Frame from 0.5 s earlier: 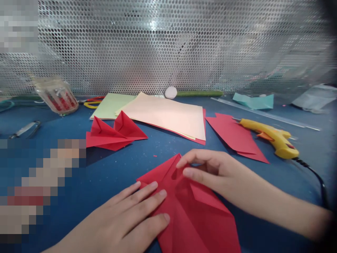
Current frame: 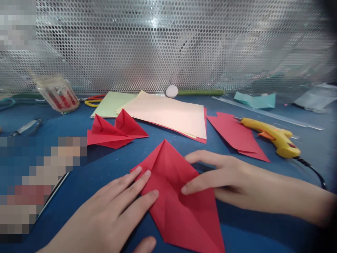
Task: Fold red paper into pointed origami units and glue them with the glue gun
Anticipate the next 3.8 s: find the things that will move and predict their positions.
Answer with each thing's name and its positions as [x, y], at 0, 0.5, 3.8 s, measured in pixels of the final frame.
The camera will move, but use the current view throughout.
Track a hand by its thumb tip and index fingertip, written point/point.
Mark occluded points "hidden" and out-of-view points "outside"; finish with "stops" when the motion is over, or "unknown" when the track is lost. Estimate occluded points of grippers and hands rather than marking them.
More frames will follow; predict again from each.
red origami paper: [178, 198] [177, 200] [163, 184]
left hand: [142, 228]/[153, 197] [168, 227]/[165, 204] [152, 239]/[171, 221]
right hand: [203, 183]/[181, 202] [206, 203]/[193, 213] [175, 174]/[180, 186]

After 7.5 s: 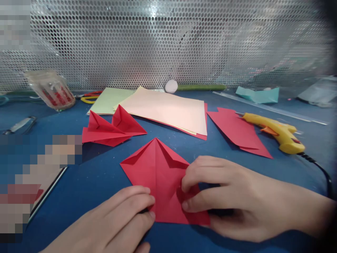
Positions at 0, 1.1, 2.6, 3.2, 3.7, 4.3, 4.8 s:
red origami paper: [163, 184] [159, 176] [157, 178] [160, 179] [159, 179] [170, 177] [177, 196]
left hand: [150, 230]/[154, 219] [144, 229]/[163, 220] [161, 234]/[171, 234] [156, 235]/[170, 237] [156, 241]/[170, 237] [152, 232]/[169, 218] [156, 235]/[181, 221]
right hand: [200, 202]/[186, 218] [183, 180]/[195, 196] [198, 215]/[178, 220] [191, 180]/[195, 205] [201, 197]/[190, 201] [182, 192]/[176, 212] [190, 199]/[182, 206]

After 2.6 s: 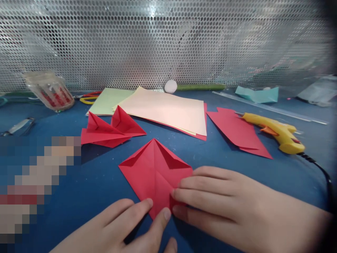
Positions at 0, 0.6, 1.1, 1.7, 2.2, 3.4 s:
red origami paper: [157, 180] [159, 181] [158, 181] [169, 179] [177, 198] [174, 224]
left hand: [160, 237]/[170, 236] [155, 238]/[170, 239] [155, 244]/[169, 240] [152, 235]/[169, 220] [155, 238]/[181, 223] [141, 223]/[154, 205]
right hand: [197, 219]/[177, 222] [190, 182]/[194, 207] [201, 199]/[190, 204] [181, 194]/[175, 215] [189, 202]/[181, 209] [179, 198]/[185, 205]

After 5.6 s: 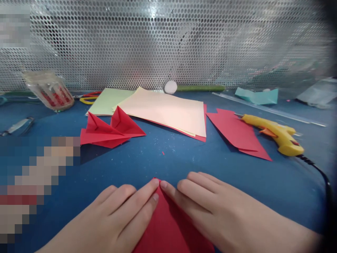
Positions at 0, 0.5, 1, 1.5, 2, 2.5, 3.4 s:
red origami paper: [170, 225] [168, 226] [167, 228] [167, 230] [166, 228] [167, 227] [159, 226]
right hand: [181, 201]/[165, 196] [178, 203]/[160, 192] [180, 199]/[166, 202] [193, 203]/[176, 206] [191, 221]/[169, 204] [200, 219]/[199, 238] [178, 226]/[181, 228]

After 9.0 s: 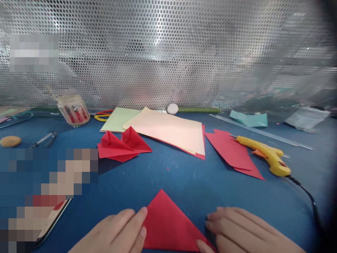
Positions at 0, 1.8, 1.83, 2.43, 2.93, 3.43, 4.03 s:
red origami paper: hidden [177, 238] [178, 235] [169, 224] [167, 225] [168, 227] [168, 224]

